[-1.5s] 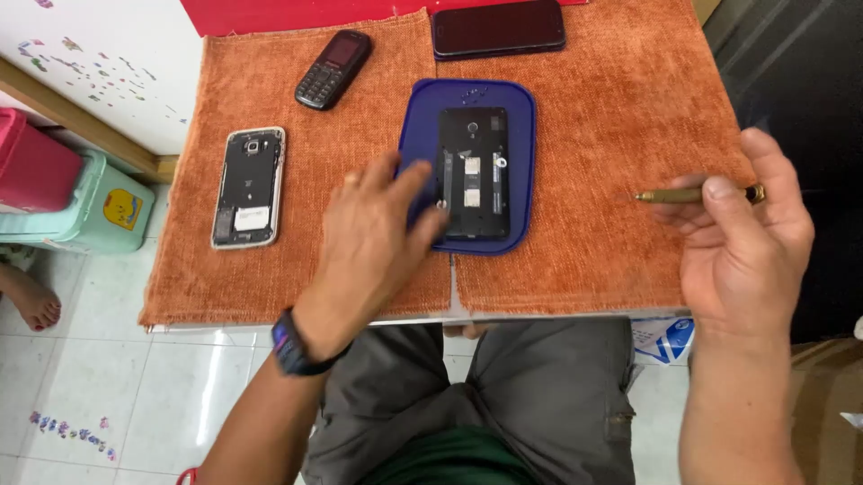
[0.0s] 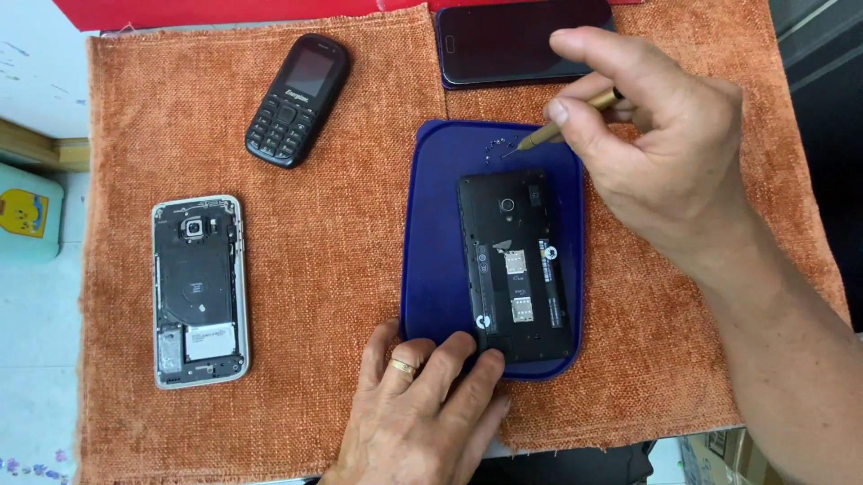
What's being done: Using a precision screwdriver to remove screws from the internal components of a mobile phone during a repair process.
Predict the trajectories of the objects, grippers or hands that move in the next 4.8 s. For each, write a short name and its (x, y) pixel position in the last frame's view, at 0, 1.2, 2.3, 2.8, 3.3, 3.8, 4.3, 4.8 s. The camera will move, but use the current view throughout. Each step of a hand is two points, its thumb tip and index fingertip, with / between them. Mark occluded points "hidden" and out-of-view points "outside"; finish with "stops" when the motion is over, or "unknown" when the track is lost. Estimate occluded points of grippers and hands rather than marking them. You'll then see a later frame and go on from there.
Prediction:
gold precision screwdriver: (566, 123) (583, 120) (542, 138) (534, 139) (440, 159) (463, 124) (455, 125) (468, 124)
left hand: (510, 393)/(496, 355) (506, 395)/(495, 358) (504, 395)/(492, 359) (506, 397)/(493, 359) (504, 400)/(491, 359) (512, 413)/(507, 346) stops
right hand: (555, 97)/(557, 43) (593, 71)/outside (539, 94)/(550, 47) (531, 107)/(533, 45) (414, 121)/(360, 85) (418, 113)/(413, 88) (435, 110)/(397, 95) (421, 100)/(437, 100)

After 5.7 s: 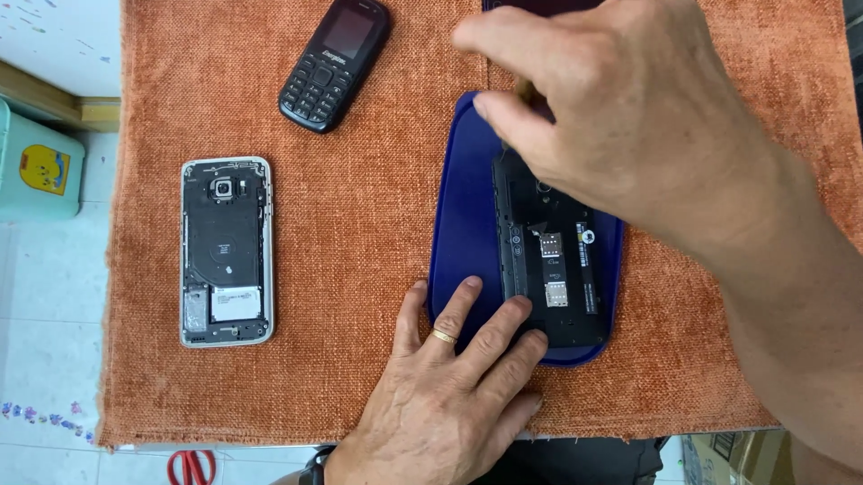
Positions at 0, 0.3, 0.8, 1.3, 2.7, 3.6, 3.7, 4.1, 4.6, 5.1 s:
right hand: (486, 79)/(475, 47) (496, 82)/(464, 39) (491, 73)/(514, 87) (495, 96)/(483, 77) (522, 61)/(493, 57) (492, 99)/(479, 74) (485, 59)/(503, 57) (489, 88)/(481, 65) (510, 84)/(476, 58) (502, 101)/(486, 74)

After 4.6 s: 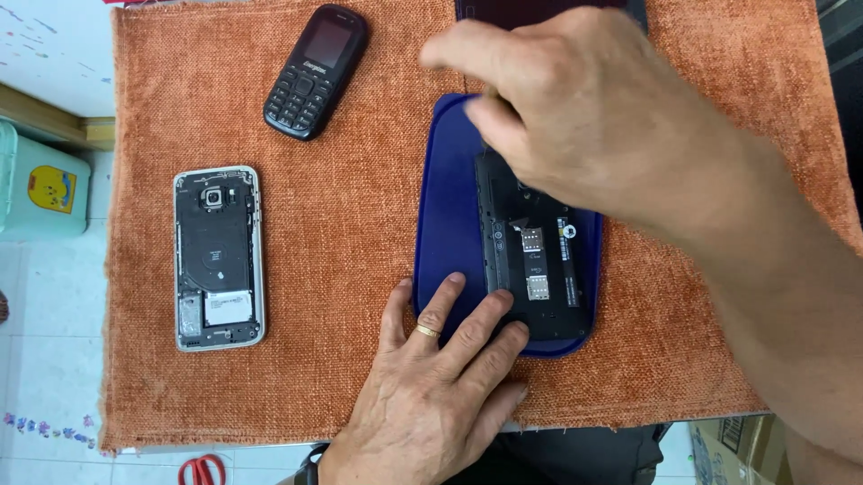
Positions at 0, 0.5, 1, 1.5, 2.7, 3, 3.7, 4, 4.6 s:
gold precision screwdriver: (492, 96) (499, 101) (497, 94) (508, 89) (507, 93) (667, 45) (640, 68) (635, 71) (657, 86)
right hand: (472, 85)/(438, 61) (467, 101)/(449, 77) (484, 82)/(444, 70) (470, 92)/(460, 59) (488, 90)/(448, 58) (643, 22)/(658, 23) (632, 48)/(651, 2) (632, 47)/(650, 0) (672, 72)/outside

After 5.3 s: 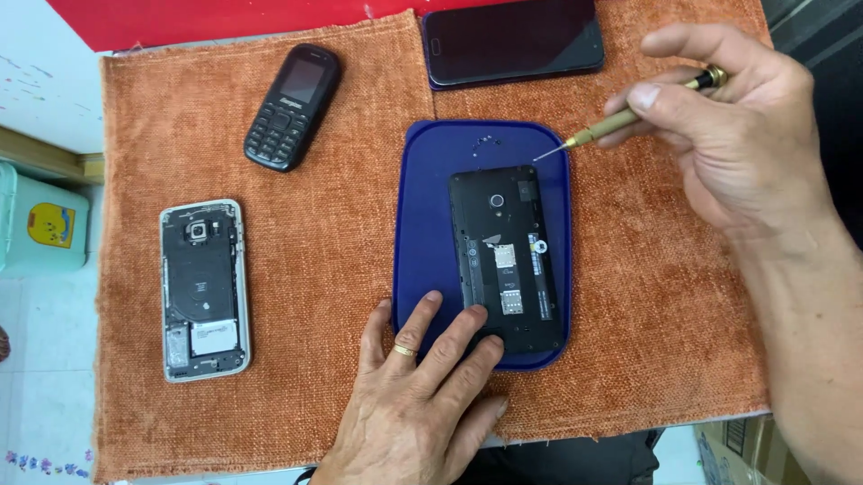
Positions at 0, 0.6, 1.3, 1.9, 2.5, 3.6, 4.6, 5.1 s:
gold precision screwdriver: (628, 116) (624, 128) (621, 131) (626, 130) (618, 147) (569, 102) (554, 108) (559, 114)
right hand: (628, 90)/(640, 47) (625, 112)/(635, 60) (618, 117)/(629, 66) (627, 119)/(631, 58) (613, 142)/(605, 90) (522, 90)/(538, 78) (519, 105)/(494, 37) (521, 88)/(517, 68)

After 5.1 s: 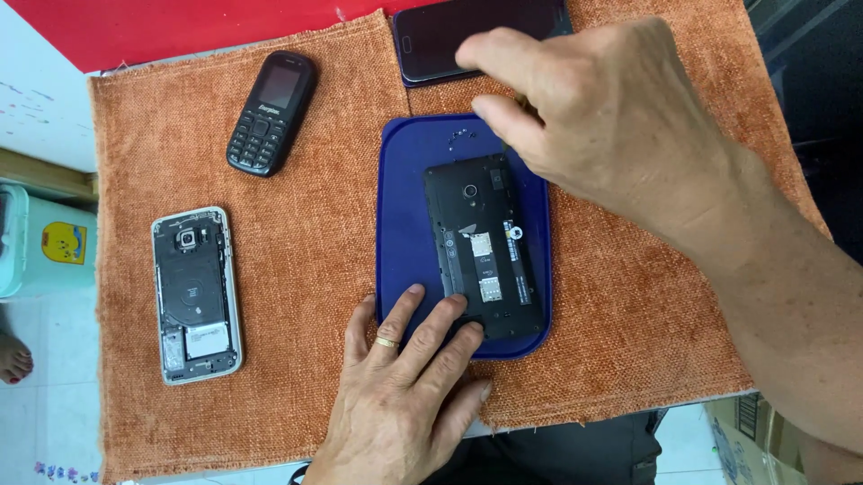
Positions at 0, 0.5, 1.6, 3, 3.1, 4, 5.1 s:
gold precision screwdriver: (523, 104) (528, 107) (534, 109) (548, 108) (548, 107) stops
right hand: (484, 81)/(477, 61) (499, 82)/(460, 59) (505, 88)/(460, 63) (513, 70)/(507, 84) (536, 84)/(493, 74) (527, 84)/(494, 66) (524, 90)/(498, 65)

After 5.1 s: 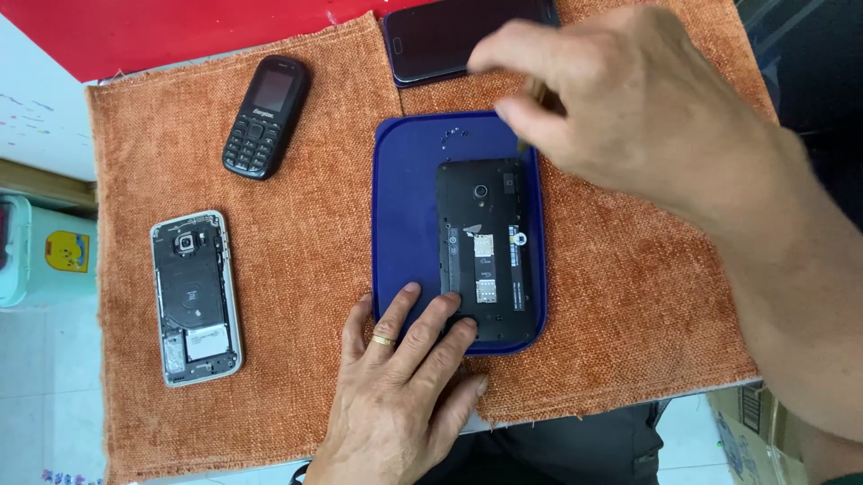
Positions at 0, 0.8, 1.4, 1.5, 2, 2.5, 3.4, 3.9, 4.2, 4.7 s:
gold precision screwdriver: (534, 96) (536, 102) (529, 109) (539, 102) (525, 106) (547, 98) (505, 83) (499, 89) (523, 93) (528, 132)
right hand: (509, 86)/(482, 61) (505, 105)/(487, 71) (521, 104)/(481, 77) (503, 95)/(490, 63) (515, 94)/(471, 79) (508, 105)/(496, 42) (489, 67)/(478, 26) (486, 71)/(474, 25) (518, 69)/(509, 23) (529, 111)/(511, 61)

